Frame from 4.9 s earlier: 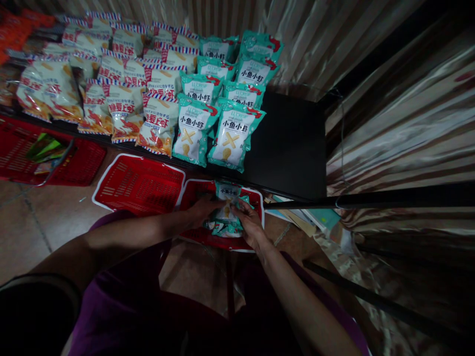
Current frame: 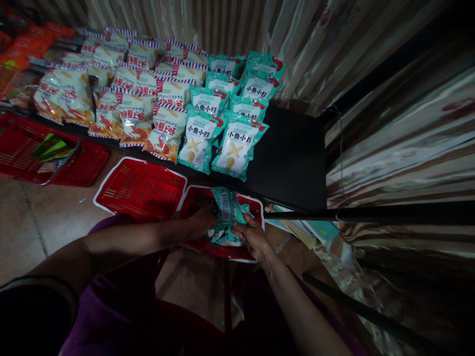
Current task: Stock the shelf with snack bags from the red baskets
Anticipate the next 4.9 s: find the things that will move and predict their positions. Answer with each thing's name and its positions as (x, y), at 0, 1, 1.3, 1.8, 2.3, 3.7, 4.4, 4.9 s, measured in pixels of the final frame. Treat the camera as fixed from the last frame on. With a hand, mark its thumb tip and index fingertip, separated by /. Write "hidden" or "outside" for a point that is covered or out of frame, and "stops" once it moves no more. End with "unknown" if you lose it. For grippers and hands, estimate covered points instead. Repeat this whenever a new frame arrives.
teal and white snack bag: (227, 211) (225, 210) (225, 211) (223, 214) (222, 214) (219, 215) (219, 223) (239, 241)
left hand: (226, 223)/(228, 209) (217, 200)/(216, 198) (221, 199)/(219, 197) (215, 196)/(216, 196) (215, 201)/(216, 197) unknown
right hand: (232, 223)/(235, 213) (234, 225)/(234, 212) (234, 225)/(232, 211) (234, 223)/(235, 216) (234, 227)/(229, 208) (225, 229)/(226, 215) (224, 233)/(222, 223) (243, 256)/(235, 238)

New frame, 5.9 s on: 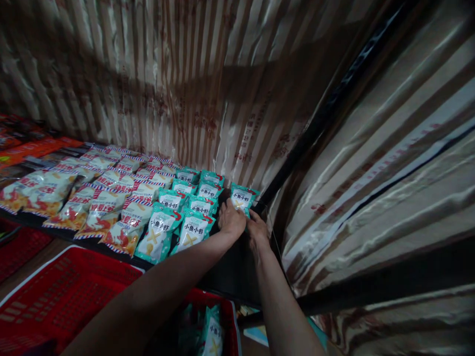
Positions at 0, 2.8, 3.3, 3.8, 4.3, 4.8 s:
teal and white snack bag: (241, 204) (227, 206) stops
teal and white snack bag: (213, 335) (213, 335) (206, 348) (199, 348) outside hidden
left hand: (238, 211)/(231, 200) outside unknown
right hand: (241, 213)/(245, 207) outside/(176, 352) (211, 343)/(215, 332) (200, 349)/(209, 333) outside unknown

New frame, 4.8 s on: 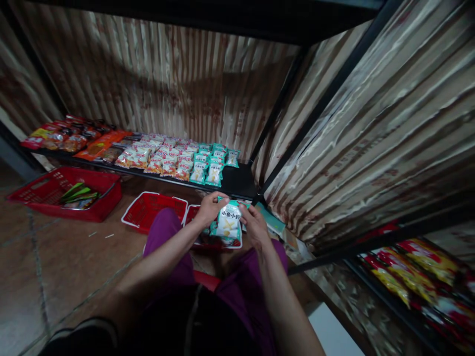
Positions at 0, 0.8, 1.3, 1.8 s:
teal and white snack bag: (229, 220) (231, 221) (223, 206) (221, 203)
left hand: (231, 199)/(228, 200) (231, 208)/(229, 212) (225, 203)/(222, 205) (223, 200)/(221, 202)
right hand: (240, 205)/(238, 203) (242, 201)/(245, 205) (238, 201)/(235, 203) (226, 213)/(227, 210)

